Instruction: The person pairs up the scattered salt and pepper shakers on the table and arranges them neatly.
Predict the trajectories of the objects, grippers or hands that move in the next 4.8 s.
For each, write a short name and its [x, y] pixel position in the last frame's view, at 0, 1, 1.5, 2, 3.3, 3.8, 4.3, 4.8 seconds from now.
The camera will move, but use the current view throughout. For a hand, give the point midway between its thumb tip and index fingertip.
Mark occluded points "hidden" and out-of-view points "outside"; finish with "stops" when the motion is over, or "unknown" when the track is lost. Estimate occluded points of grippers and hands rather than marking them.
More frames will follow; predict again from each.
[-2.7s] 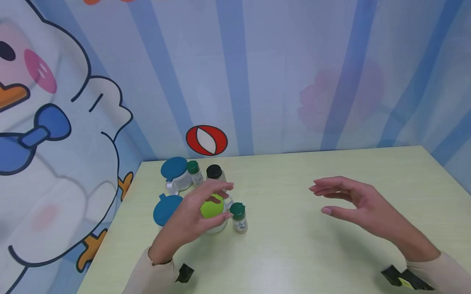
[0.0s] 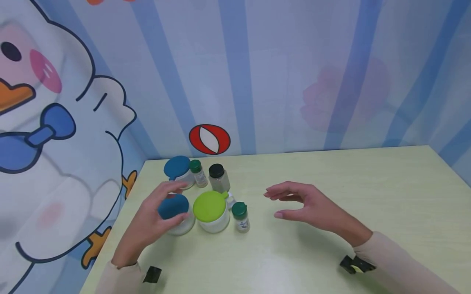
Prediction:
left hand: [191, 195] [183, 196] [183, 201] [183, 206] stops
right hand: [268, 198] [250, 201] [242, 202] [237, 205] stops

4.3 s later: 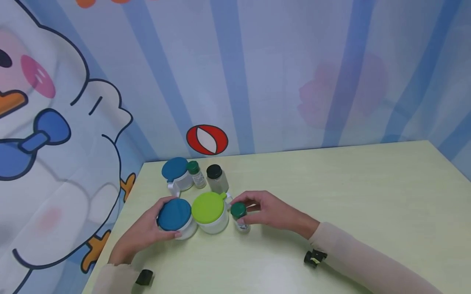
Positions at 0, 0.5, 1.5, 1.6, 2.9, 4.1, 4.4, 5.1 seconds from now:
white seasoning pot with blue lid: [177, 219] [177, 219] [168, 207] [167, 205] [214, 189] [253, 190] [264, 194] [292, 202]
small shaker with green cap: [240, 216] [242, 215] [252, 209] [254, 209] [289, 204] [322, 202] [334, 199] [361, 200]
left hand: [184, 208] [183, 207] [174, 196] [174, 195] [218, 181] [253, 182] [263, 186] [289, 194]
right hand: [235, 207] [236, 205] [246, 200] [248, 200] [282, 197] [314, 192] [324, 190] [350, 187]

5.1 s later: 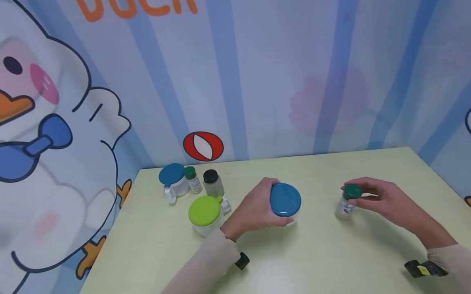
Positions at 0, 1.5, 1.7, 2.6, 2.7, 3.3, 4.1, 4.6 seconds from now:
white seasoning pot with blue lid: [285, 203] [340, 204] [347, 206] [363, 211] [363, 211] [358, 210] [358, 213] [358, 214]
small shaker with green cap: [349, 200] [379, 202] [381, 203] [389, 200] stops
left hand: [282, 196] [331, 198] [338, 200] [352, 203] [353, 203] [346, 198] [345, 201] [345, 202]
right hand: [338, 189] [368, 192] [370, 192] [377, 190] stops

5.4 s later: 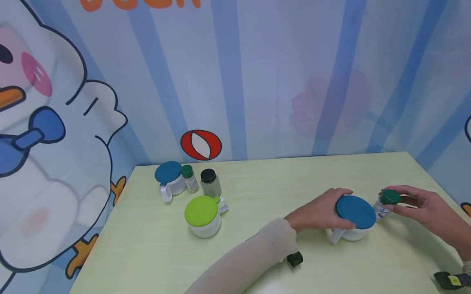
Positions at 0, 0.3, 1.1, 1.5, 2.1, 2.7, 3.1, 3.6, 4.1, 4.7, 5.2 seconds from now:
white seasoning pot with blue lid: [354, 217] [353, 218] [355, 217] [354, 218] [356, 220] [358, 220] [360, 218] [361, 215] [361, 214] stops

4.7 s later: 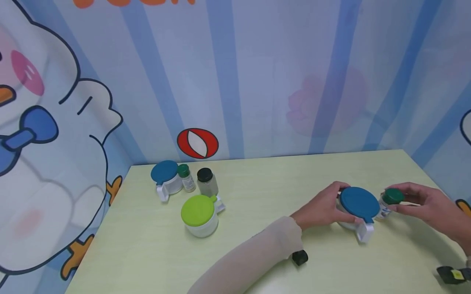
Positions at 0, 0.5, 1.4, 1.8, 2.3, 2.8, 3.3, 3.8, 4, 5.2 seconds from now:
right hand: [375, 194] [376, 195] [376, 194] [376, 194] [376, 193] [375, 192] [376, 192] [375, 191] [376, 189] [323, 175]

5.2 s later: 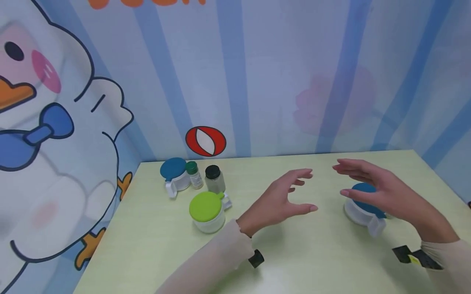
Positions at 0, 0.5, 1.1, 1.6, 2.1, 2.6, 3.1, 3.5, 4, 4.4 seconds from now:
left hand: [309, 185] [285, 184] [259, 184] [239, 186] [222, 188] [212, 190] [210, 195] [208, 195] stops
right hand: [331, 174] [305, 172] [281, 169] [259, 169] [243, 168] [229, 166] [218, 167] [212, 169] stops

